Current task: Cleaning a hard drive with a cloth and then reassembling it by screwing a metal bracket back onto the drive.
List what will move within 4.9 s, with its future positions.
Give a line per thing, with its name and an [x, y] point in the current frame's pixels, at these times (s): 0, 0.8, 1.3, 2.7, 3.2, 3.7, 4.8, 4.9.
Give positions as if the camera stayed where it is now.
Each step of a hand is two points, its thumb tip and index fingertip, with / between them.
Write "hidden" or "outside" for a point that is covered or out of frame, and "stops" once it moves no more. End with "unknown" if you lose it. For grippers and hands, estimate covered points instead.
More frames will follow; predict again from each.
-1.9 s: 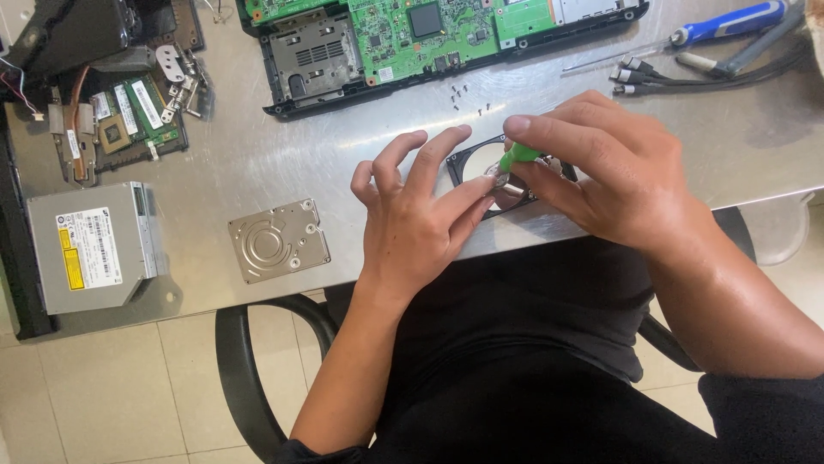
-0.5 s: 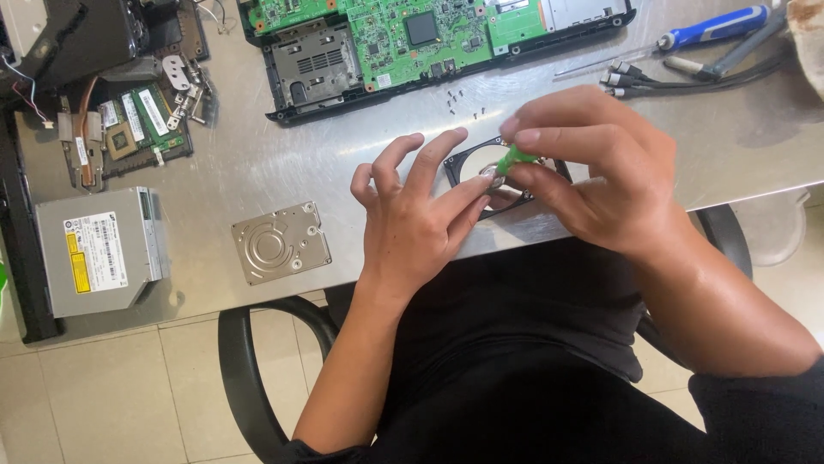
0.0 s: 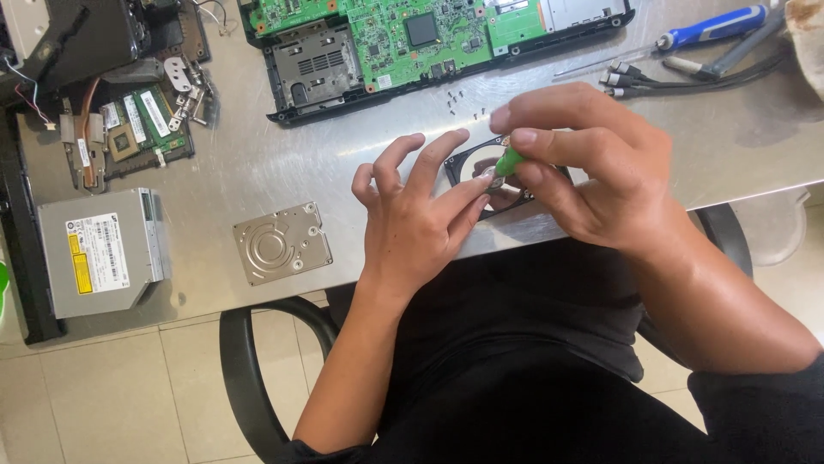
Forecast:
left hand: [485, 194]/[488, 188] [485, 193]/[488, 188] [489, 194]/[490, 188] [490, 195]/[492, 191] [493, 195]/[492, 185] [498, 183]/[493, 188] stops
right hand: [518, 168]/[522, 144] [500, 176]/[536, 146] [503, 176]/[518, 142] [506, 169]/[540, 156] [504, 183]/[522, 150] [506, 177]/[538, 141] [538, 172]/[518, 151] [524, 176]/[522, 157]

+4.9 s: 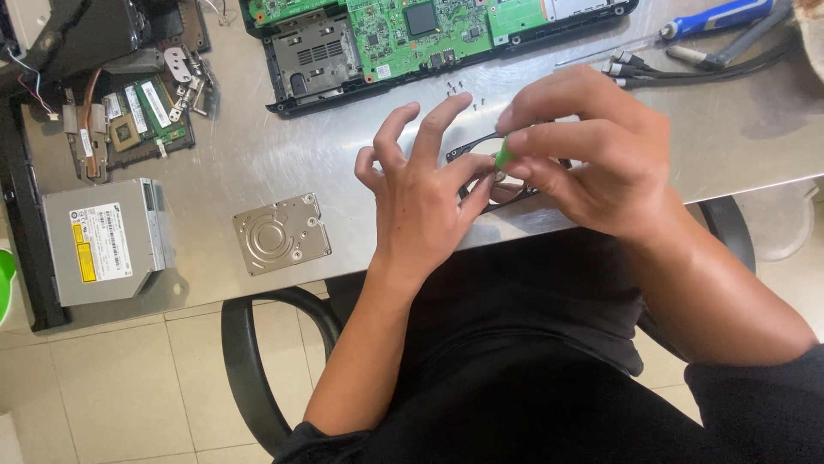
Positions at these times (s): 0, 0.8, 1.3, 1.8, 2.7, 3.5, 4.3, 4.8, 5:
right hand: [517, 164]/[514, 145] [516, 170]/[501, 140] [519, 185]/[517, 135] [509, 177]/[531, 146] [507, 178]/[529, 143] [508, 177]/[538, 149] [519, 162]/[528, 145] [538, 159]/[534, 140] [519, 178]/[545, 143]

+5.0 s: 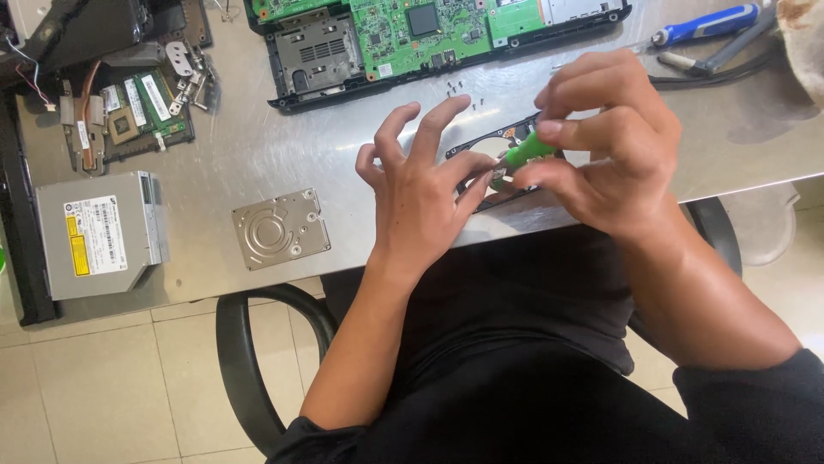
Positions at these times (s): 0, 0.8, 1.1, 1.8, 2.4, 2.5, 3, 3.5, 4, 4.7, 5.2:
green-handled screwdriver: [524, 152] [522, 146] [518, 148] [515, 143] [511, 151] [510, 150] [517, 149] [507, 142] [659, 46] [631, 102] [616, 132]
silver metal hard drive cover: [281, 229] [281, 229] [281, 229] [281, 229] [281, 229] [281, 229] [281, 229] [281, 229] [281, 229] [298, 217] [291, 242]
left hand: [492, 174]/[488, 174] [493, 176]/[490, 174] [491, 175]/[489, 174] [492, 175]/[486, 178] [494, 175]/[485, 179] [492, 177]/[486, 179] [493, 176]/[493, 174] [493, 171]/[492, 169] [452, 134]/[454, 123] [353, 213]/[309, 154] [334, 264]/[278, 211]
right hand: [523, 172]/[548, 138] [526, 147]/[548, 133] [522, 145]/[550, 136] [507, 154]/[539, 131] [507, 166]/[534, 138] [512, 139]/[539, 144] [507, 141]/[548, 142] [502, 158]/[531, 137] [706, 40]/outside unknown

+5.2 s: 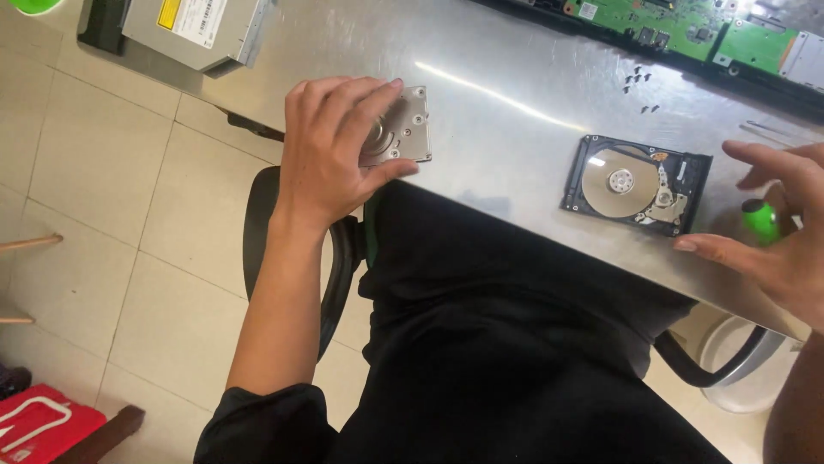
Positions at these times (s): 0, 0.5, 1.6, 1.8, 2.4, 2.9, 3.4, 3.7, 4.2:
green-handled screwdriver: [762, 223] [698, 222] [679, 186] [678, 173] [672, 174] [695, 176] [704, 190] [710, 200] [720, 216]
silver metal hard drive cover: [382, 126] [390, 142] [562, 127] [574, 133] [569, 144] [585, 129] [537, 46] [599, 74] [609, 132]
left hand: [419, 173]/[398, 87] [417, 190]/[403, 102] [573, 165]/[621, 64] [589, 173]/[640, 65] [595, 168]/[626, 88] [616, 156]/[643, 69] [574, 86]/outside [575, 122]/outside [573, 154]/[643, 25]
right hand: [687, 246]/[736, 141] [635, 230]/[691, 145] [664, 132]/[690, 118] [659, 107]/[666, 105] [663, 106]/[662, 105] [680, 103]/[687, 71] [695, 39]/[674, 10] [674, 87]/[691, 57] [561, 170]/[695, 11]

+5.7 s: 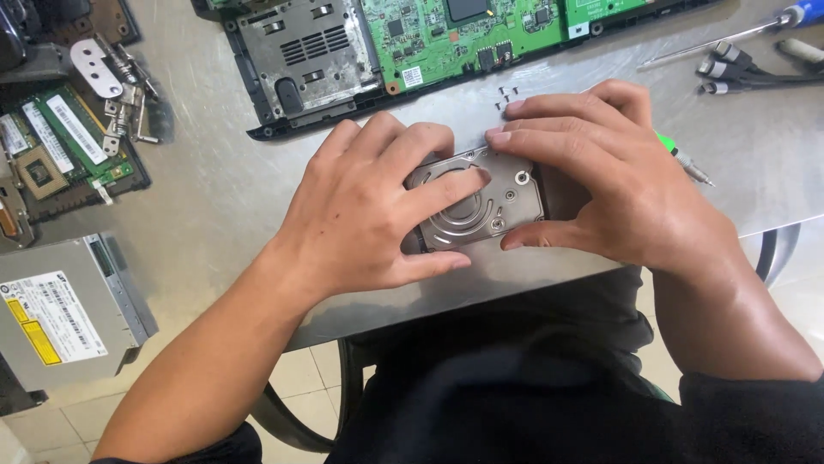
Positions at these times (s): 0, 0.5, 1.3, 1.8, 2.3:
silver metal hard drive cover: [475, 197] [479, 199] [495, 199] [498, 218] [503, 262]
black hard drive with shiny platter: [480, 200] [484, 201] [500, 198] [500, 211] [504, 246]
left hand: [471, 260]/[474, 173] [480, 243]/[475, 176] [496, 256]/[504, 180] [495, 247]/[501, 188] [497, 286]/[507, 251]
right hand: [499, 246]/[498, 137] [489, 242]/[495, 142] [537, 212]/[568, 153] [560, 222]/[567, 190] [575, 236]/[563, 209]

